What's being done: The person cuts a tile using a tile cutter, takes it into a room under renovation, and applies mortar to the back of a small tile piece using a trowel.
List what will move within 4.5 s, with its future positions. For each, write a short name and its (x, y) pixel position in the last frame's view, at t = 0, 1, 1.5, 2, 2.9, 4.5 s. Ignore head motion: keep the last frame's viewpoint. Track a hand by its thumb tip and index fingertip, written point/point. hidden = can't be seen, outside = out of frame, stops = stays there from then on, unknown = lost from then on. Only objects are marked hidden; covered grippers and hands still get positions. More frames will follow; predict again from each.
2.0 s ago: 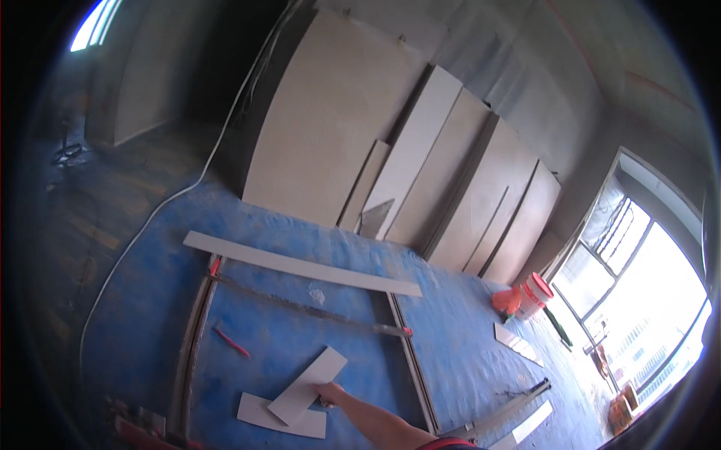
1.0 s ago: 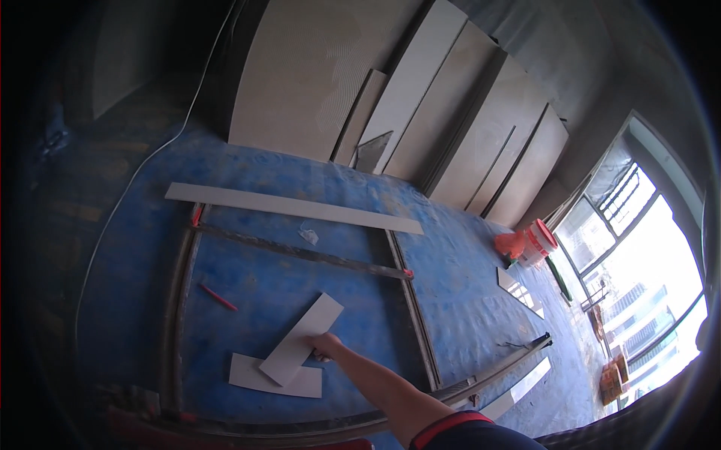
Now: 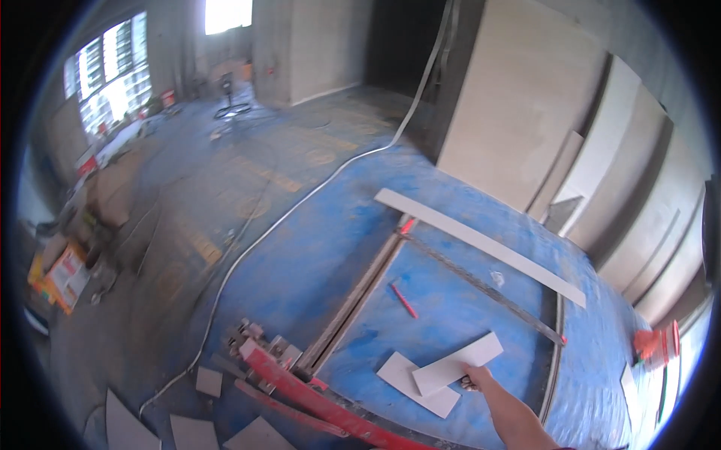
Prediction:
left hand: outside (123, 360)/(105, 331) (232, 332)/(217, 305) unknown
right hand: (462, 364)/(462, 372) (554, 312)/(547, 320) unknown

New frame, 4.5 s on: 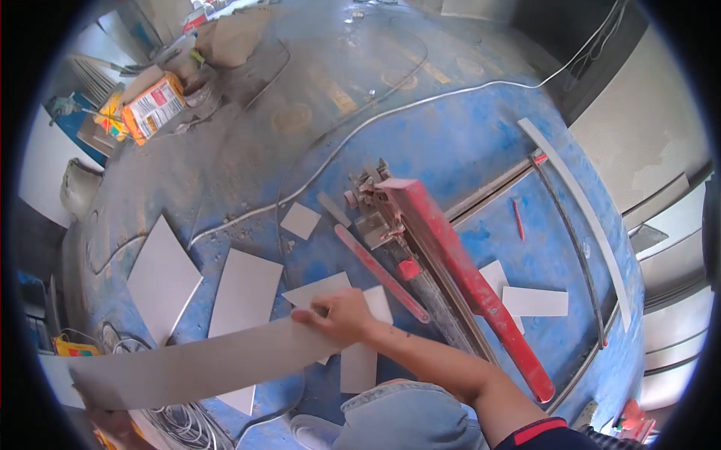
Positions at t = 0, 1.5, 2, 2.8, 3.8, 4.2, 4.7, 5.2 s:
long narrow white tile strip: (197, 369) (284, 336) (297, 332) (280, 334) (264, 332) (265, 332) (262, 333) (277, 325)
left hand: (102, 386)/(81, 369) (237, 344)/(240, 339) (244, 365)/(246, 376) (239, 335)/(227, 346) (235, 327)/(228, 336) stops
right hand: (297, 316)/(325, 317) (562, 214)/(552, 215) (450, 255)/(453, 261) (429, 252)/(427, 267) (427, 242)/(423, 259) (427, 241)/(425, 259) (425, 240)/(422, 257) (424, 240)/(422, 254)

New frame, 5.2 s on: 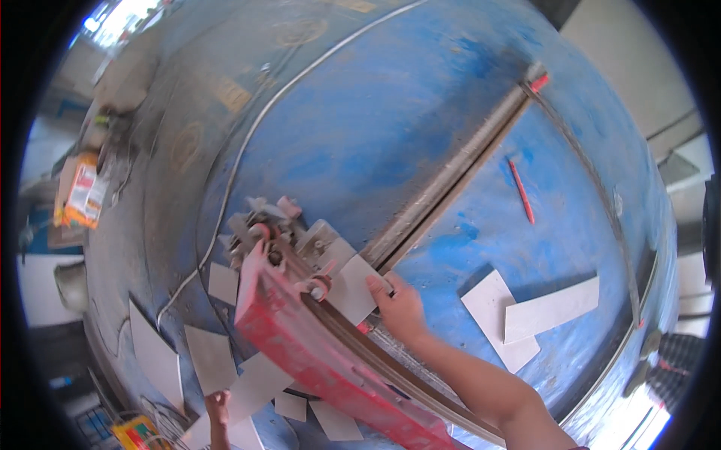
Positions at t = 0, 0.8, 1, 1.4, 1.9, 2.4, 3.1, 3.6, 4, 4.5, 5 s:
long narrow white tile strip: (255, 385) (266, 379) (263, 380) (272, 377) (262, 385) (264, 383) (257, 386) (257, 387) (271, 375) (266, 362) (258, 366)
red tile cutter lever handle: (332, 377) (332, 377) (332, 377) (332, 377) (346, 445) (387, 424) (347, 392) (347, 386) (345, 392) stops
small square white tile offcut: hidden hidden hidden hidden hidden hidden hidden hidden hidden (459, 254) (518, 250)
left hand: (225, 390)/(226, 397) (235, 383)/(231, 402) (234, 383)/(231, 402) (235, 382)/(233, 402) (235, 382)/(235, 401) (235, 382)/(234, 401) (233, 379)/(235, 398) (236, 380)/(238, 399) (234, 379)/(233, 398) (224, 379)/(230, 387) (222, 380)/(227, 385)
right hand: (368, 281)/(378, 286) (392, 275)/(407, 275) (391, 275)/(406, 275) (452, 366)/(460, 357) outside outside (483, 434)/(495, 415) (492, 430)/(502, 418) (444, 305)/(440, 306) (478, 259)/(478, 260) (546, 307)/(556, 266)

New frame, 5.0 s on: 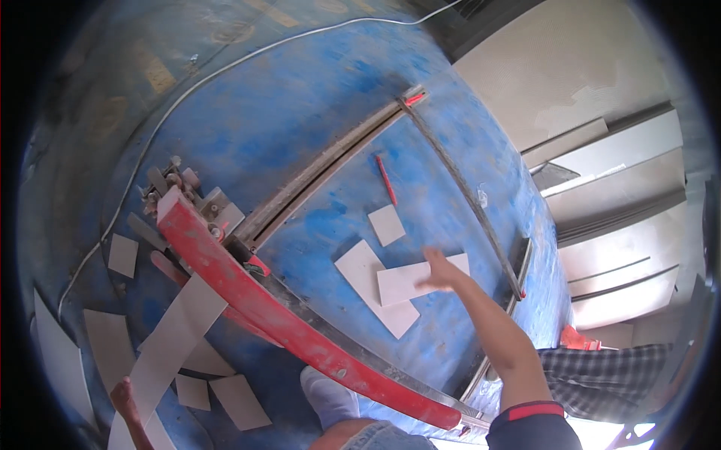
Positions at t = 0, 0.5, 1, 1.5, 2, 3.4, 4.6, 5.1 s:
short rectangular white tile piece: (422, 280) (421, 285) (453, 260) (573, 408) hidden hidden hidden hidden
long narrow white tile strip: (155, 360) (166, 367) (191, 406) outside hidden hidden hidden hidden
left hand: (124, 375)/(129, 384) (133, 384)/(133, 394) (154, 425)/(152, 438) unknown
right hand: (420, 281)/(424, 247) (441, 297)/(440, 260) (478, 289)/(488, 242) (559, 435)/(555, 393) outside unknown

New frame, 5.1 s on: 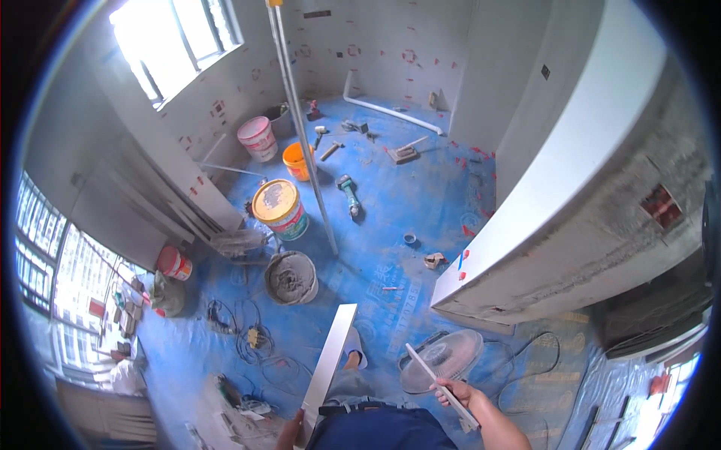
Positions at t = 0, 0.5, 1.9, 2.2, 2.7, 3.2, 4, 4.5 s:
short rectangular white tile piece: (442, 386) (430, 285) (431, 111) (406, 95) (346, 46) (306, 44) (266, 50) (256, 54)
long narrow white tile strip: (323, 377) (338, 266) (323, 63) (294, 73) (272, 85) (242, 92) (182, 89) (174, 125)
left hand: (294, 405)/(303, 420) (317, 302)/(316, 315) (334, 95)/(335, 95) (307, 89)/(319, 95) (289, 93)/(303, 94) (256, 98)/(264, 106) (195, 79)/(193, 81) (188, 125)/(188, 129)
right hand: (436, 379)/(432, 389) (423, 259)/(425, 278) (427, 104)/(429, 113) (405, 91)/(406, 98) (346, 43)/(344, 48) (308, 43)/(310, 44) (266, 49)/(268, 51) (256, 54)/(257, 56)

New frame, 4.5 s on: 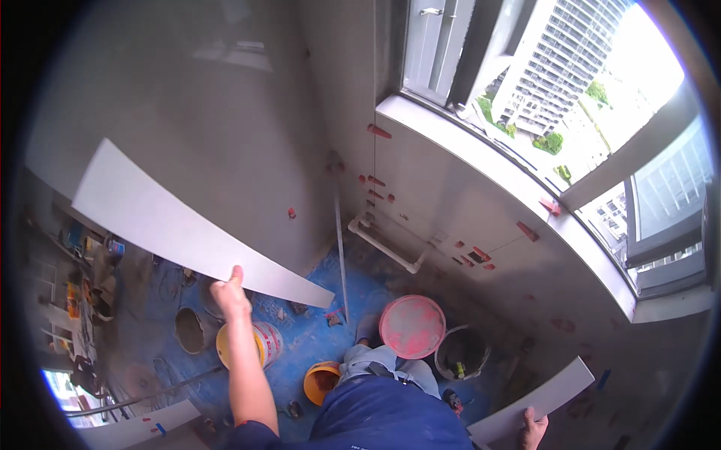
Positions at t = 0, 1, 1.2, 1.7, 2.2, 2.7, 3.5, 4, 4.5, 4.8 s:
short rectangular white tile piece: (535, 405) (532, 380) (533, 365) (525, 359) (511, 374) (506, 348) (496, 332) (531, 354) (559, 398) (519, 404)
long narrow white tile strip: (197, 245) (264, 223) (263, 220) (255, 220) (281, 232) (286, 228) stops
left hand: (236, 265)/(235, 264) (293, 244)/(285, 238) (293, 242)/(285, 237) (286, 239)/(279, 237) (282, 251)/(281, 259) (478, 357)/(494, 315) (515, 303)/(522, 335) (507, 372)/(540, 336) (362, 360)/(356, 352) (396, 371)/(389, 370)
right hand: (530, 408)/(531, 403) (492, 417)/(492, 416) (493, 413)/(496, 410) (490, 410)/(490, 410) (497, 384)/(498, 381) (489, 364)/(492, 356) (459, 365)/(458, 357) (530, 371)/(525, 368) (534, 412)/(526, 416) (528, 410)/(523, 420)

